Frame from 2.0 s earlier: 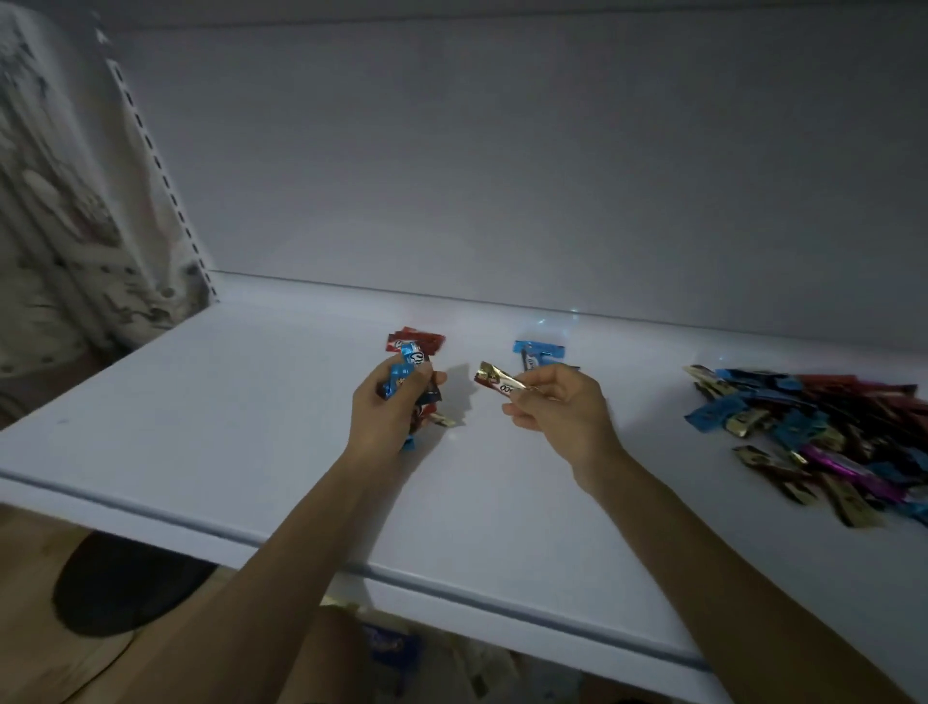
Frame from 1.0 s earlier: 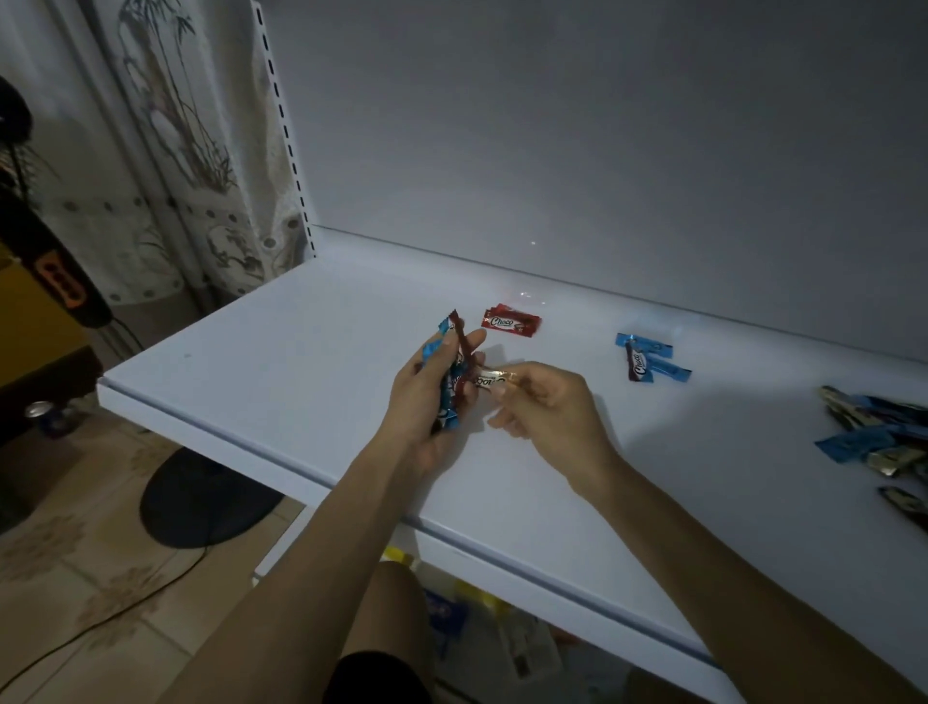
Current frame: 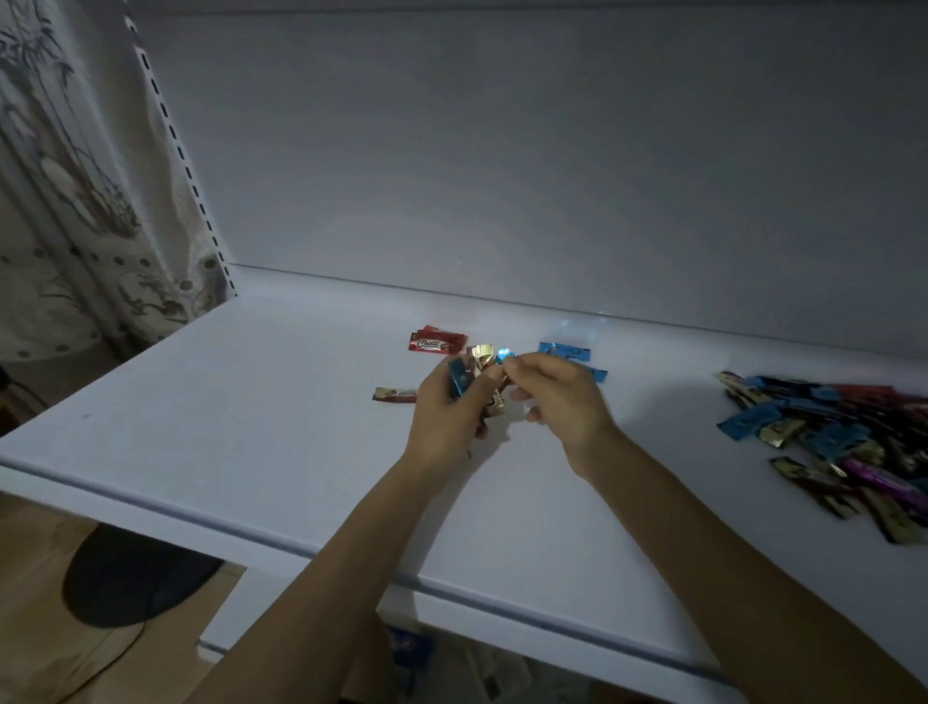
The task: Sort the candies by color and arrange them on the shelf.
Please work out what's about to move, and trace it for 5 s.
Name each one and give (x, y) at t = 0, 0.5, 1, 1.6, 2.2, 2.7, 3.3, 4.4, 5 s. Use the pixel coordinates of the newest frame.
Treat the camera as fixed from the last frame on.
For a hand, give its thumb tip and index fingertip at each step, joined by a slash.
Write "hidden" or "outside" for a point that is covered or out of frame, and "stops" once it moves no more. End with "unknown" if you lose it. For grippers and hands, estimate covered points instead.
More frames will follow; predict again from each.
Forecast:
gold and brown candy: (483, 360) (526, 373) (476, 382) (413, 393) (410, 381) (524, 376) (516, 386) (377, 409) (377, 409)
blue candy: (500, 360) (585, 362) (567, 366) stops
blue candy: (458, 377) (514, 388) (522, 382) (459, 412) (436, 414) (572, 382) hidden (572, 388) (572, 388)
blue candy: hidden hidden hidden hidden hidden hidden hidden (328, 380) (256, 425)
left hand: (494, 362)/(494, 362) (537, 379)/(537, 377) (543, 390)/(524, 384) (438, 407)/(429, 409) (419, 391)/(416, 390) (548, 371)/(545, 376) (551, 397)/(542, 389) (339, 371)/(347, 358) (247, 391)/(255, 378)
right hand: (508, 357)/(499, 366) (586, 359)/(588, 354) (562, 340)/(567, 362) (465, 411)/(466, 401) (443, 419)/(443, 405) (585, 388)/(587, 379) (528, 388)/(533, 392) (336, 410)/(347, 421) (327, 399)/(310, 392)

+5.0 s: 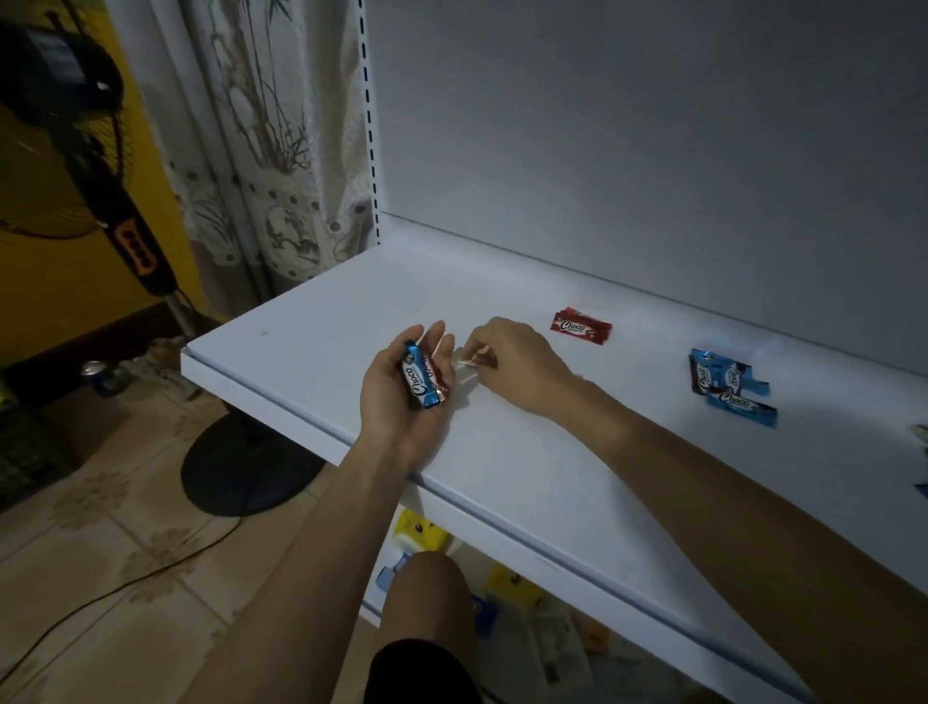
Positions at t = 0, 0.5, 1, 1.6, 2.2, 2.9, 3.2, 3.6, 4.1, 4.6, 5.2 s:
gold and brown candy: (468, 363) hidden hidden hidden (579, 346) stops
blue candy: (420, 375) (509, 358) (555, 336) (590, 341) (745, 408) stops
left hand: (422, 340)/(432, 330) (495, 327)/(519, 305) (539, 306)/(566, 286) (579, 309)/(614, 293) (748, 448)/(746, 403) outside outside outside outside outside outside
right hand: (480, 363)/(464, 352) (547, 337)/(535, 353) (571, 334)/(563, 322) (610, 324)/(609, 332) (762, 405)/(779, 385) outside outside outside outside outside outside

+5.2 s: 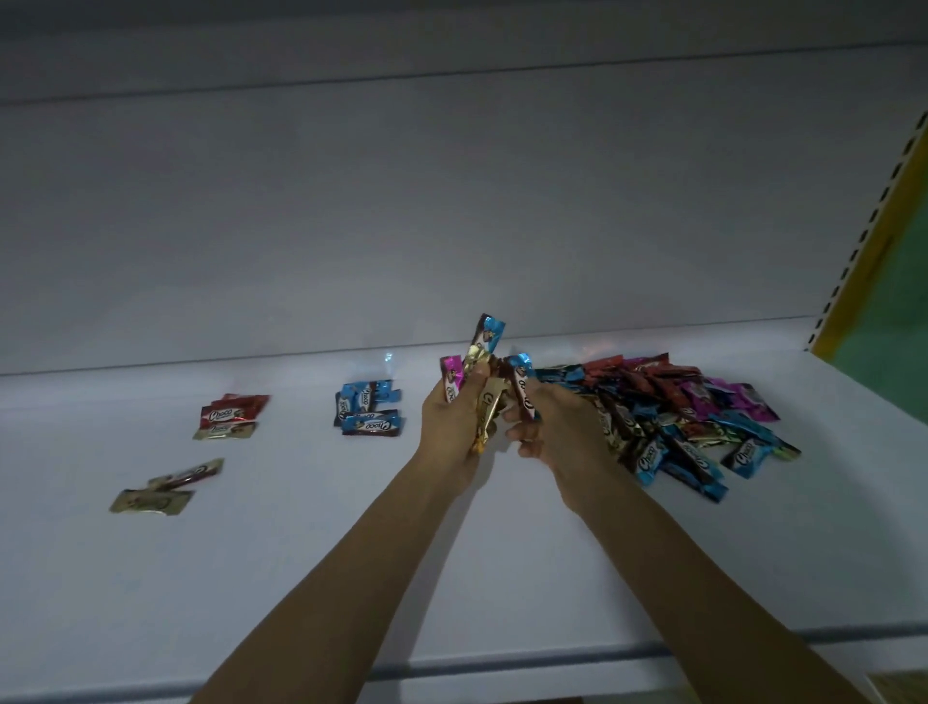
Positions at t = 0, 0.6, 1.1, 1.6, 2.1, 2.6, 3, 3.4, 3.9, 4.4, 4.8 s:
gold and brown candy: (225, 433) (225, 433) (225, 433) (225, 433) (225, 433) (225, 433) (225, 433) (225, 433) (205, 447) hidden hidden
pink candy: (451, 377) (265, 422) (253, 452) (252, 454) (248, 453) (196, 449) outside outside outside (32, 484) (2, 522)
blue candy: (523, 386) (409, 411) (366, 418) (355, 432) hidden hidden hidden hidden hidden hidden hidden
blue candy: (484, 340) (301, 381) (290, 413) (369, 417) (362, 445) stops
gold and brown candy: (487, 415) (298, 463) (273, 503) (269, 508) (281, 492) (240, 475) (148, 512) (129, 517) stops
gold and brown candy: hidden hidden hidden hidden hidden hidden (26, 516) (8, 540) (41, 514) (56, 464) (171, 461)
left hand: (482, 368)/(498, 369) (302, 405)/(314, 404) (286, 445)/(297, 436) (287, 443)/(297, 438) (281, 435)/(289, 431) (226, 424)/(250, 422) (19, 495)/(56, 489) (11, 526)/(39, 516) (52, 519)/(56, 504) (54, 474)/(68, 468) (37, 492)/(54, 482)
right hand: (524, 385)/(507, 394) (414, 413)/(409, 405) (371, 404)/(377, 399) (372, 418)/(375, 412) (334, 414)/(363, 440) (234, 465)/(223, 465) (147, 501)/(154, 488) (144, 486)/(159, 477) (191, 458)/(198, 446) (32, 477)/(80, 485) (145, 467)/(167, 455)

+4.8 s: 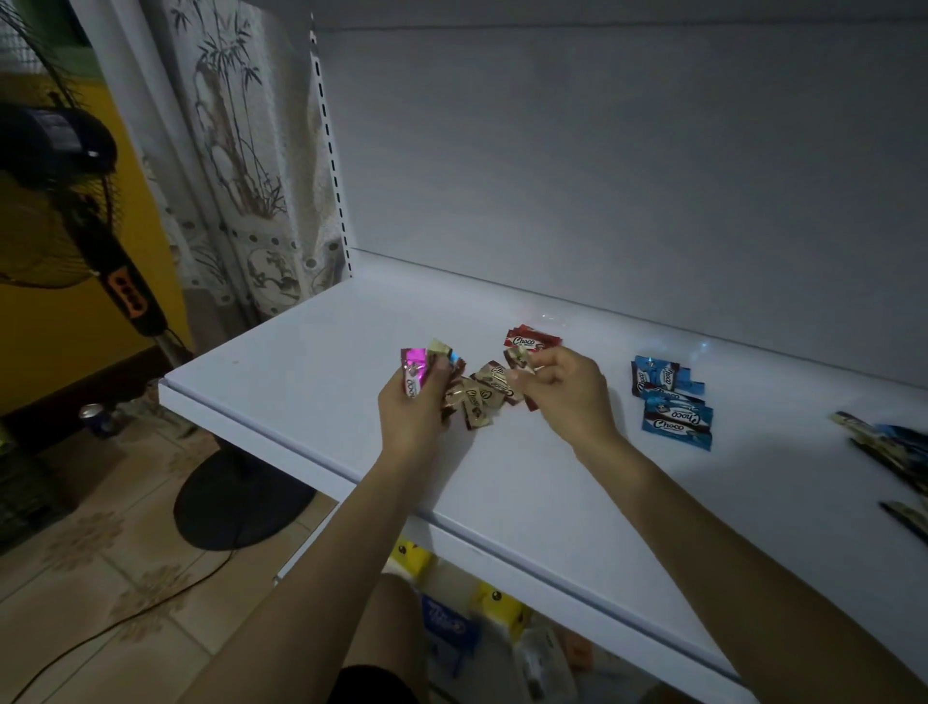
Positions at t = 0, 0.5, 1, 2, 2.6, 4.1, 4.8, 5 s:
pink candy: (415, 370) (429, 382) (413, 379) (438, 385) (429, 383) (573, 411) (610, 414) (618, 417)
gold and brown candy: (439, 354) (462, 376) (497, 378) hidden hidden hidden hidden hidden
gold and brown candy: hidden hidden hidden (498, 386) (514, 426) stops
blue candy: (454, 360) (453, 364) (452, 369) (472, 378) (474, 381) (620, 451) (681, 440) (682, 439)
left hand: (443, 357)/(451, 355) (466, 380)/(468, 382) (444, 367)/(451, 358) (466, 380)/(478, 380) (463, 381)/(472, 377) (590, 380)/(622, 383) (657, 419)/(660, 429) (673, 434)/(665, 431)
right hand: (505, 368)/(519, 364) (452, 373)/(450, 371) (513, 377)/(509, 382) (514, 387)/(517, 397) (524, 401)/(541, 410) (607, 460)/(603, 430) (703, 443)/(702, 421) (690, 458)/(667, 445)

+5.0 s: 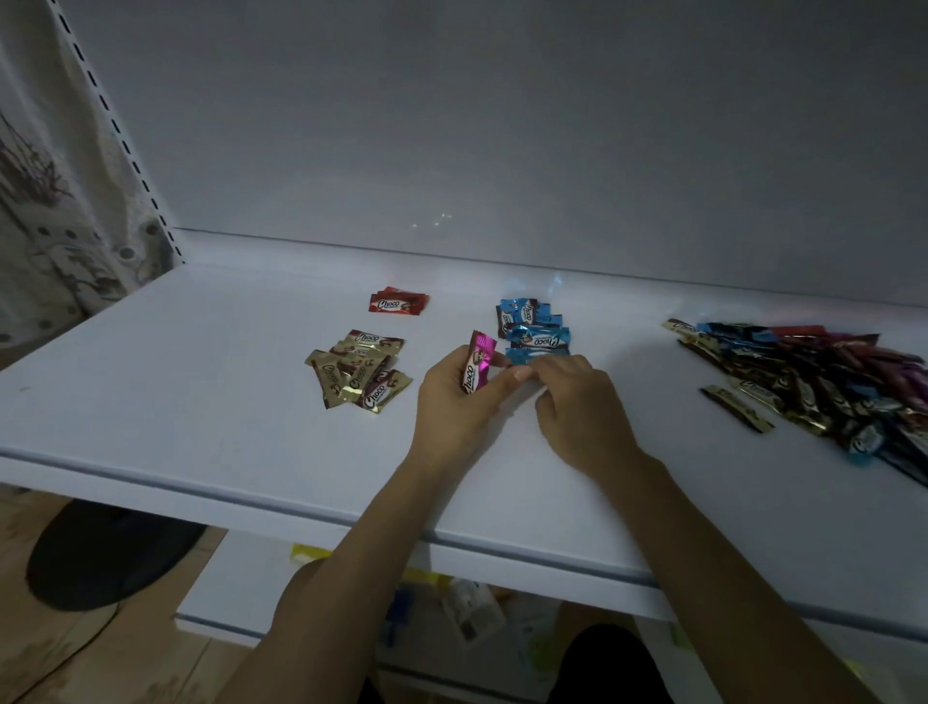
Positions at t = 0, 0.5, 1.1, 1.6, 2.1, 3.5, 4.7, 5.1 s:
pink candy: (477, 361) (504, 369) (539, 425) stops
bunch of gold candies: hidden hidden hidden (771, 386) (771, 386) (736, 363) (411, 319) (336, 350)
left hand: (523, 367)/(516, 366) (506, 379)/(494, 322) (542, 430)/(541, 370) (734, 484)/(746, 429) (850, 441)/(775, 360) (793, 347)/(802, 353) (380, 279)/(414, 285) (300, 336)/(325, 325)
right hand: (545, 386)/(529, 379) (489, 378)/(493, 353) (575, 406)/(577, 393) (817, 478)/(798, 461) (918, 418)/(909, 404) (798, 323)/(775, 326) (463, 235)/(417, 241) (325, 277)/(309, 288)

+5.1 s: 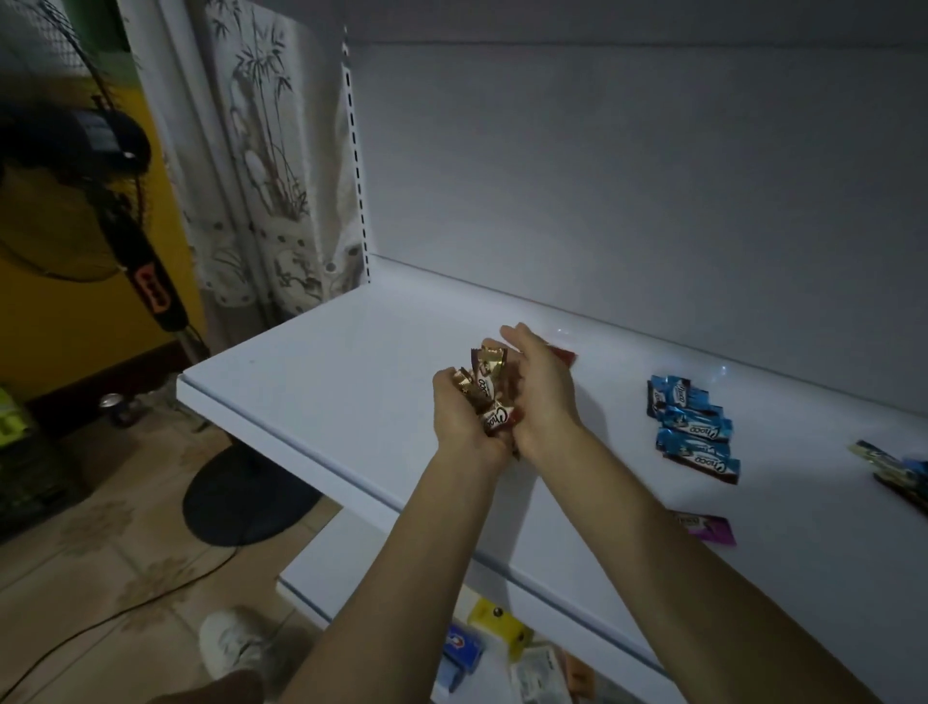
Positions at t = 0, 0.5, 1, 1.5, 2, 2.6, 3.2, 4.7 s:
bunch of gold candies: (489, 389) (479, 383) (452, 374) (455, 366) (449, 409) (450, 411) (449, 401) (438, 472)
gold and brown candy: hidden (490, 375) (505, 354) hidden hidden hidden hidden hidden
gold and brown candy: hidden hidden hidden hidden hidden (461, 405) (508, 374) hidden
gold and brown candy: hidden hidden hidden hidden hidden hidden (466, 381) (521, 389)
left hand: (469, 373)/(495, 368) (456, 347)/(488, 363) (430, 361)/(450, 370) (431, 335)/(463, 369) (444, 367)/(451, 400) (430, 361)/(467, 382) (448, 375)/(457, 383) (430, 381)/(454, 377)
right hand: (508, 327)/(490, 333) (485, 378)/(481, 371) (521, 352)/(528, 350) (459, 417)/(473, 377) (522, 392)/(523, 396) (469, 399)/(467, 403) (516, 362)/(520, 366) (538, 379)/(536, 377)

